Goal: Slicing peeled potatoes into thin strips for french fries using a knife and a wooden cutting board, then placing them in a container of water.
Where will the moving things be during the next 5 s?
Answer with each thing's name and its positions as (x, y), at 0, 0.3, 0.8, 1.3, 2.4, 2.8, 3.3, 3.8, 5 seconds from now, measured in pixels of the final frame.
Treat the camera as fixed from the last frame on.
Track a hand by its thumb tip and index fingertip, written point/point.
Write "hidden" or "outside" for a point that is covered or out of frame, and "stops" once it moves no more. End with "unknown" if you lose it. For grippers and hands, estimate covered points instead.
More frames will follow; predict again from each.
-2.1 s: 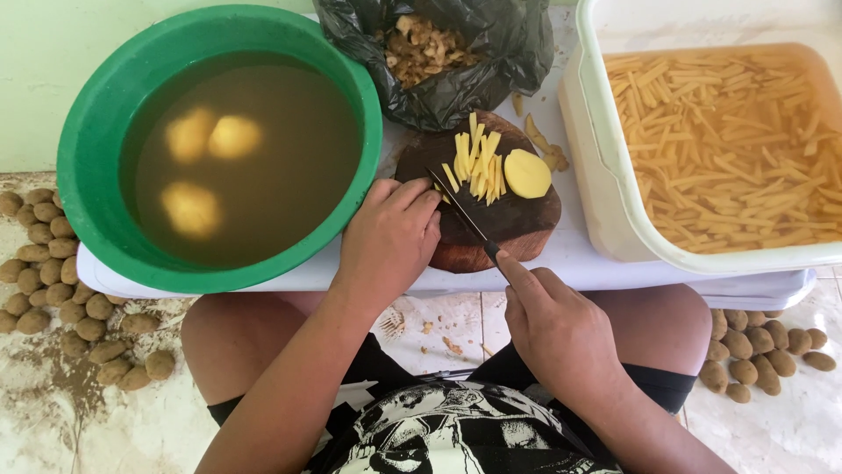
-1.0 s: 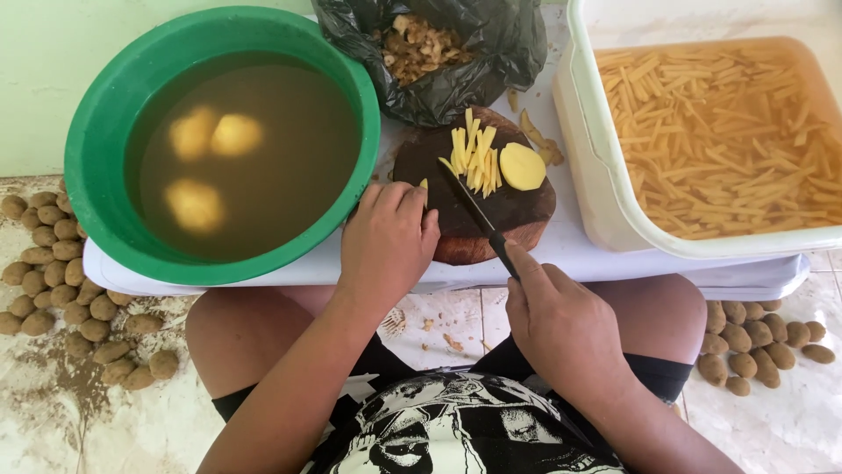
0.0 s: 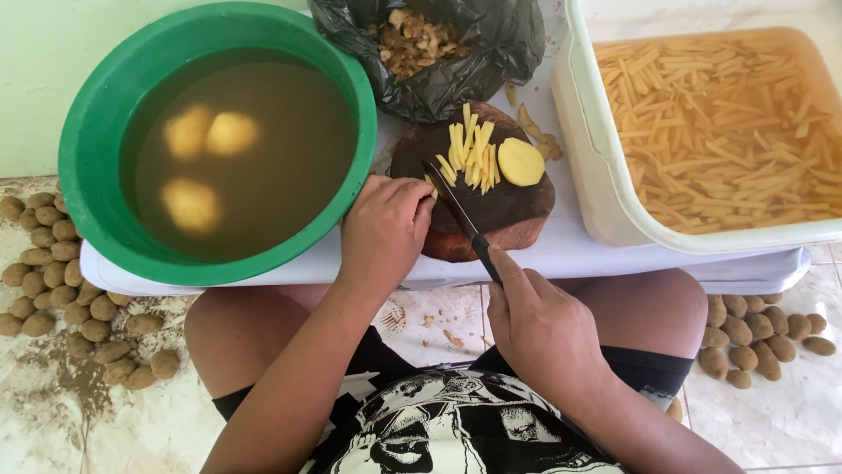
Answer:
black-handled kitchen knife: (471, 230) (469, 232) (476, 229) (468, 233) (462, 232) (462, 234) (462, 238) (489, 227) (568, 226)
left hand: (425, 204)/(428, 191) (426, 202)/(430, 192) (425, 204)/(426, 194) (422, 204)/(425, 194) (422, 206)/(424, 196) (422, 207)/(425, 197) (422, 207)/(425, 197) (432, 207)/(439, 185) (453, 170)/(471, 149)
right hand: (502, 287)/(503, 248) (498, 290)/(500, 251) (507, 286)/(512, 247) (494, 287)/(493, 243) (491, 291)/(492, 249) (489, 293)/(492, 249) (492, 299)/(482, 247) (535, 276)/(515, 239) (591, 293)/(602, 255)

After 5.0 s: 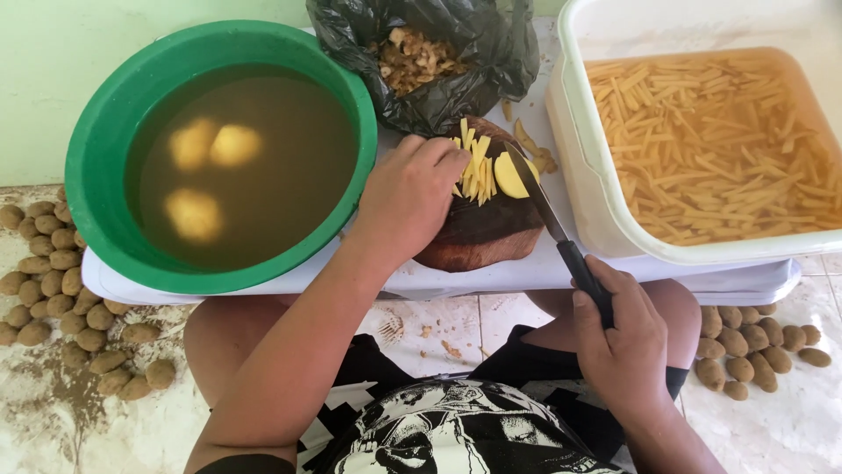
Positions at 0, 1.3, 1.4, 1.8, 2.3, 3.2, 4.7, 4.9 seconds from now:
black-handled kitchen knife: (558, 233) (559, 229) (560, 229) (564, 228) (558, 230) (533, 230) (453, 215) (453, 215)
large handful of potato strips: (474, 169) (473, 168) (472, 166) (474, 158) (463, 137) (463, 105) hidden hidden
left hand: (446, 179)/(464, 158) (456, 147)/(462, 138) (456, 150)/(460, 133) (484, 180)/(460, 142) (485, 175)/(471, 148) (454, 127)/(464, 105) (650, 171)/(684, 107) (608, 180)/(657, 130)
right hand: (581, 299)/(591, 262) (581, 300)/(598, 262) (582, 301)/(596, 261) (584, 301)/(600, 260) (581, 303)/(596, 264) (564, 289)/(564, 258) (682, 183)/(674, 92) (693, 195)/(679, 116)

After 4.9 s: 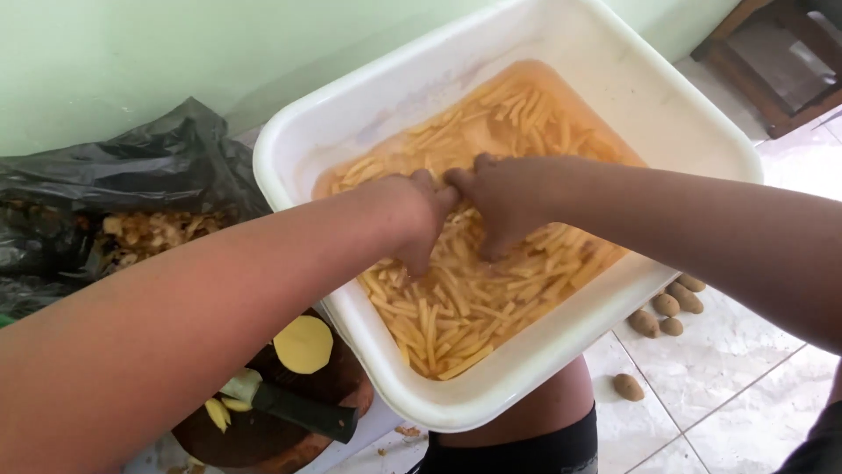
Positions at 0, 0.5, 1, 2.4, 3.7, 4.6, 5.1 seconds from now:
black-handled kitchen knife: (261, 394) (261, 394) (261, 394) (261, 394) (261, 394) (287, 376) (224, 423)
left hand: (411, 284)/(446, 197) (418, 200)/(457, 164) (430, 333)/(472, 232) (452, 225)/(491, 180) (478, 164)/(483, 155) (248, 446)/(275, 399) outside
right hand: (495, 264)/(458, 177) (528, 166)/(511, 159) (542, 294)/(516, 219) (524, 220)/(498, 171) (527, 161)/(524, 169) (553, 133)/(566, 105) (359, 415)/(316, 386)

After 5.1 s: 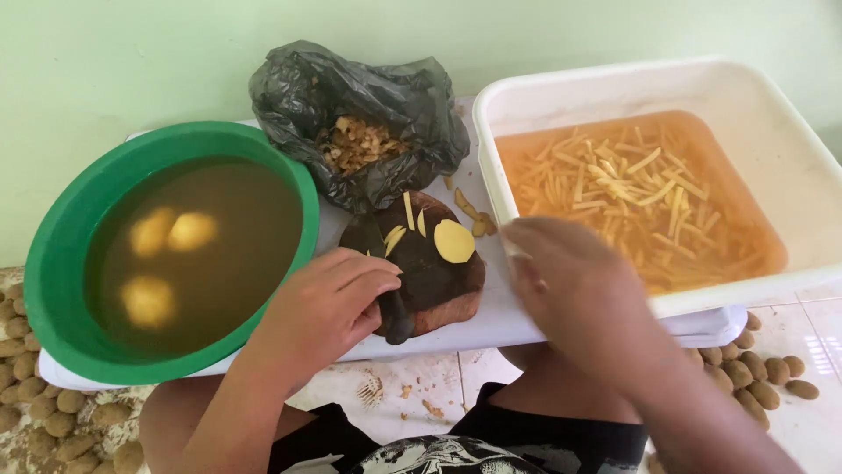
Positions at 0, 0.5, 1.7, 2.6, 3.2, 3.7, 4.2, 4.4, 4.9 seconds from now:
black-handled kitchen knife: (382, 270) (309, 295) (331, 281) (342, 287) (349, 285) (364, 272) stops
small bunch of potato strips: (403, 228) hidden (382, 266) (365, 287) (365, 290) (384, 286) (421, 274) (420, 275) (429, 287)
left hand: (376, 307)/(392, 283) (327, 299)/(322, 298) (333, 305)/(340, 312) (336, 304)/(341, 312) (339, 308)/(356, 311) (358, 306)/(378, 304) (423, 310)/(435, 256) (417, 302)/(427, 285) (436, 300)/(438, 299)
right hand: (523, 262)/(506, 227) (379, 249)/(382, 247) (402, 304)/(382, 271) (394, 289)/(376, 262) (398, 291)/(397, 293) (415, 304)/(410, 268) (467, 312)/(458, 292) (475, 357)/(466, 339) (474, 315)/(449, 308)

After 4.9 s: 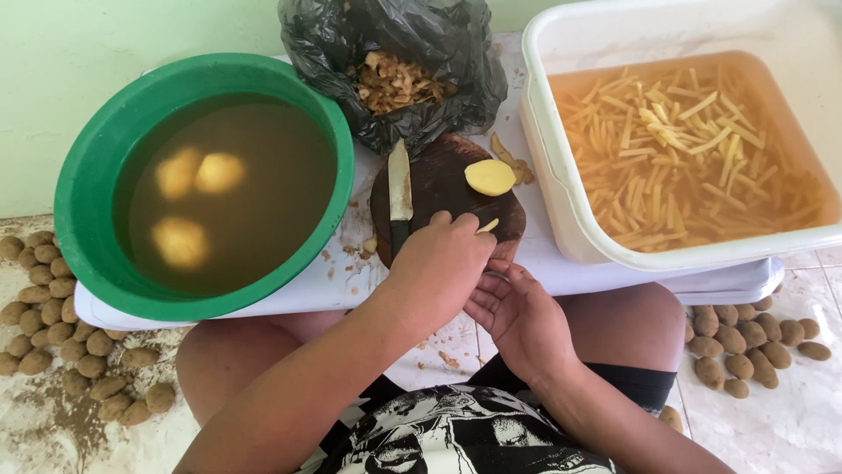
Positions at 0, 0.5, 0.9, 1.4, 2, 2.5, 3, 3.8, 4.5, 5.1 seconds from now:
small bunch of potato strips: (485, 229) (469, 259) (478, 256) (505, 314) (501, 309) (506, 316) hidden hidden hidden hidden
left hand: (478, 251)/(481, 250) (506, 290)/(499, 307) (518, 320)/(520, 320) (501, 280)/(499, 277) (471, 257)/(465, 262) (504, 292)/(503, 299) (646, 219)/(660, 209) (570, 232)/(613, 187) (665, 130)/(668, 119) (679, 107)/(672, 114)
right hand: (515, 268)/(489, 261) (524, 268)/(495, 266) (527, 267)/(493, 261) (537, 271)/(505, 274) (532, 264)/(494, 262) (539, 269)/(495, 268) (771, 248)/(783, 285) (692, 233)/(653, 174) (736, 135)/(725, 129) (748, 125)/(729, 128)

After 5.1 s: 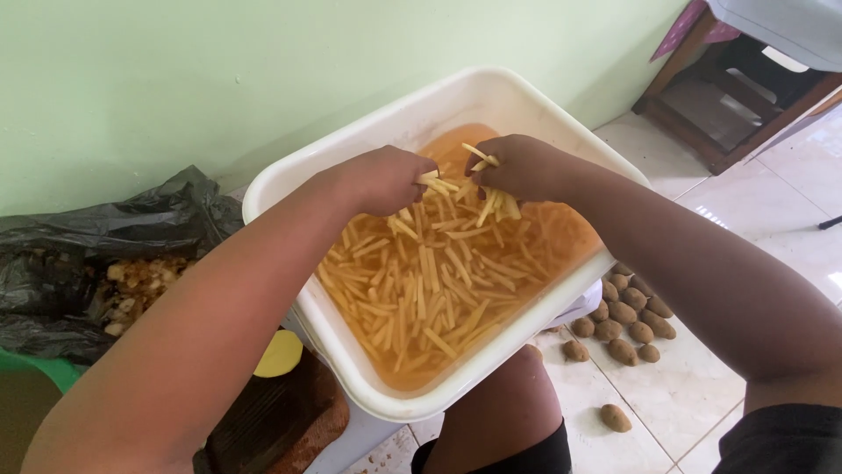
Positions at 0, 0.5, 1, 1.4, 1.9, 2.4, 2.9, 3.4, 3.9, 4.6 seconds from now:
left hand: (421, 188)/(426, 188) (437, 235)/(414, 186) (440, 304)/(418, 223) (403, 201)/(427, 173) (440, 255)/(471, 249) (412, 282)/(457, 248) (425, 203)/(428, 188) (416, 195)/(411, 184) (419, 195)/(421, 193) (387, 193)/(406, 183)
right hand: (487, 175)/(478, 179) (466, 215)/(483, 178) (480, 232)/(488, 194) (481, 195)/(471, 173) (491, 190)/(483, 165) (480, 236)/(470, 179) (480, 199)/(477, 208) (473, 179)/(481, 196) (463, 177)/(458, 190) (474, 213)/(462, 177)

